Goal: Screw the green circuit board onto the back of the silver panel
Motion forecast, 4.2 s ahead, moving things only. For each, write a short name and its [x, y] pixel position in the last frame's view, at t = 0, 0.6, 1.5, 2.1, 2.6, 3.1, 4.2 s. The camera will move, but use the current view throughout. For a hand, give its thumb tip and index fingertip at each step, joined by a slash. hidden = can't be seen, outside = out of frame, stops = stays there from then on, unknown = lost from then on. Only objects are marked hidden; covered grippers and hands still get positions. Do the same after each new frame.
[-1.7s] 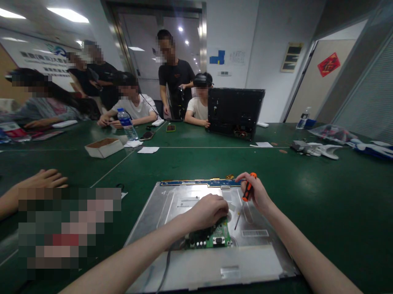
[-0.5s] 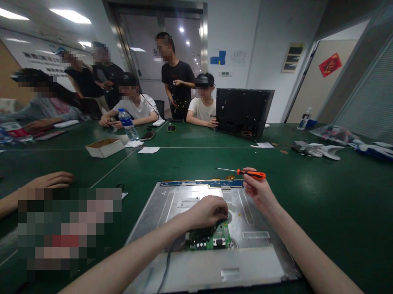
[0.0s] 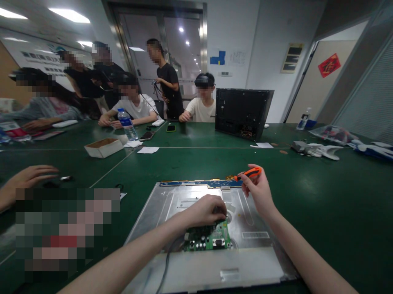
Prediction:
orange and black screwdriver: [247, 175] [244, 185] [234, 189] stops
right hand: [185, 177]/[192, 170] [184, 192]/[194, 171] [177, 198]/[176, 177] [177, 199]/[176, 177] [178, 198]/[177, 177] [177, 197]/[177, 178] [176, 200]/[176, 181]

